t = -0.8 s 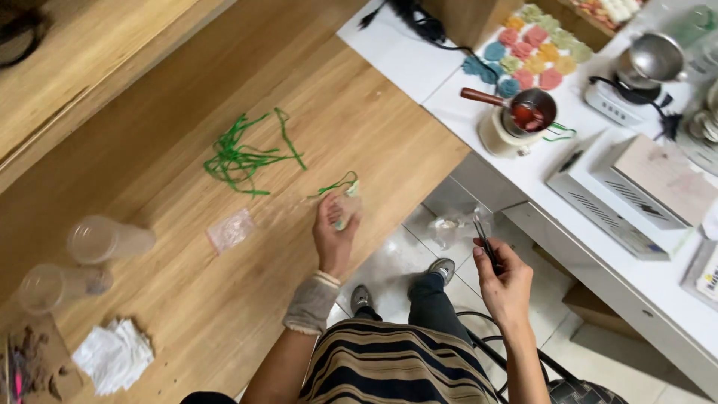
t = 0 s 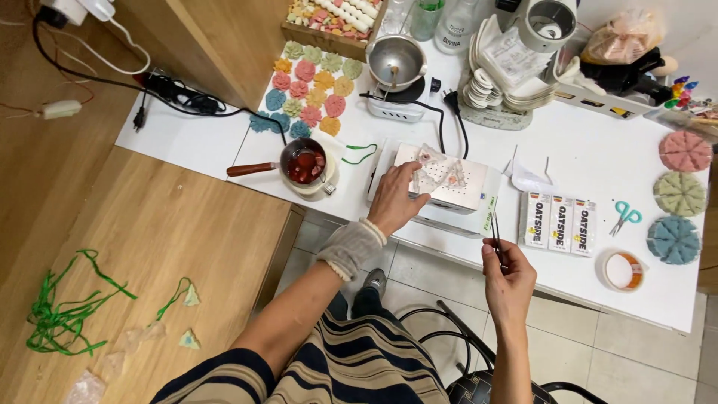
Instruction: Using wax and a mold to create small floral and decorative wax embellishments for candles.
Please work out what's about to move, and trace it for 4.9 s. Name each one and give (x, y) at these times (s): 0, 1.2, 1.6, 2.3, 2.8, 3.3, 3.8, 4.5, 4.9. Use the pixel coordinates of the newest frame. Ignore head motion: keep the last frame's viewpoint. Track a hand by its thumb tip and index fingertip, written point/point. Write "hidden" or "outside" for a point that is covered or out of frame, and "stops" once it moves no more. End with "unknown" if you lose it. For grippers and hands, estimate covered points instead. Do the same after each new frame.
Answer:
black tweezers: (497, 241) (372, 166) (372, 162) (359, 163) (360, 168) (351, 159) (346, 162) (349, 154) (341, 161)
clear silicone mold: (440, 172) (457, 169) stops
small wax pot with wooden handle: (304, 164) (304, 164) (304, 164) (304, 164) (328, 162) (323, 159) stops
small metal spoon: hidden hidden (312, 160) (322, 149) (312, 158) stops
left hand: (427, 198)/(417, 164) (337, 182)/(348, 174) (302, 167)/(298, 169) (317, 163)/(317, 163) (307, 149)/(305, 156) (305, 145)/(298, 153) (307, 147)/(299, 154) (304, 144)/(298, 151) (305, 142)/(298, 149)
right hand: (487, 247)/(486, 243) (379, 170)/(383, 166) (379, 169)/(380, 162) (364, 167)/(363, 162) (368, 172)/(369, 168) (361, 165)/(356, 161) (360, 171)/(348, 162) (362, 156)/(361, 154) (347, 167)/(348, 163)

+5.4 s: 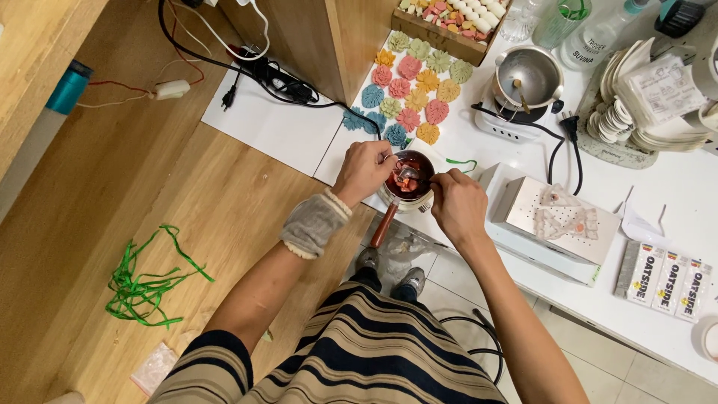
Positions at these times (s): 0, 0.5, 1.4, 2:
black tweezers: (427, 178) (430, 177) (468, 176) (603, 237)
left hand: (396, 157)/(385, 162) (400, 157)/(389, 162) (397, 158)/(388, 161) (425, 166)/(417, 147)
right hand: (434, 186)/(434, 181) (444, 187)/(437, 181) (488, 190)/(486, 182) (629, 262)/(623, 252)

